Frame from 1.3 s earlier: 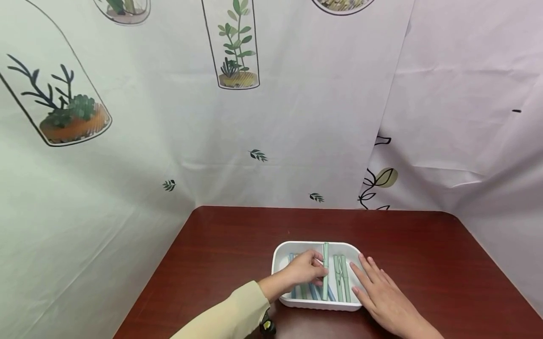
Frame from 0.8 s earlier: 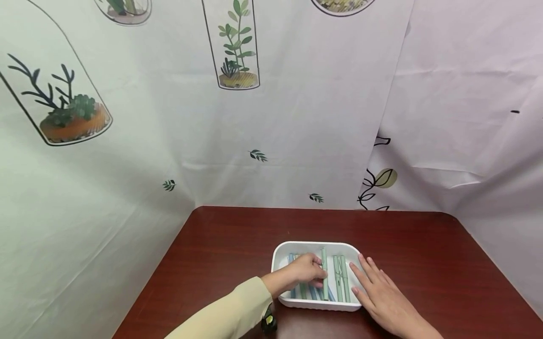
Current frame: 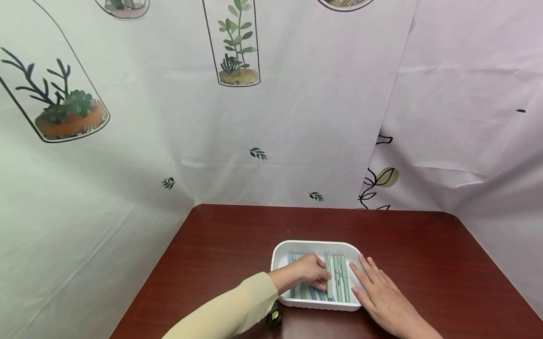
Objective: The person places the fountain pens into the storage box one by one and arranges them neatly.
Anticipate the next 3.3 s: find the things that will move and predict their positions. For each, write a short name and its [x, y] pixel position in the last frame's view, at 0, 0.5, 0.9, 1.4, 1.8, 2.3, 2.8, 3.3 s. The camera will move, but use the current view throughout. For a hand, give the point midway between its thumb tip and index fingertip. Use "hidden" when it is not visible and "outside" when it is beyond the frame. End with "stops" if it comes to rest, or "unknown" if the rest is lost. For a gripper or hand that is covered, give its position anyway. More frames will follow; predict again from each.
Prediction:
left hand: [328, 279] [329, 280] [330, 281] [319, 274] [304, 268] [293, 261] [281, 256] [272, 255]

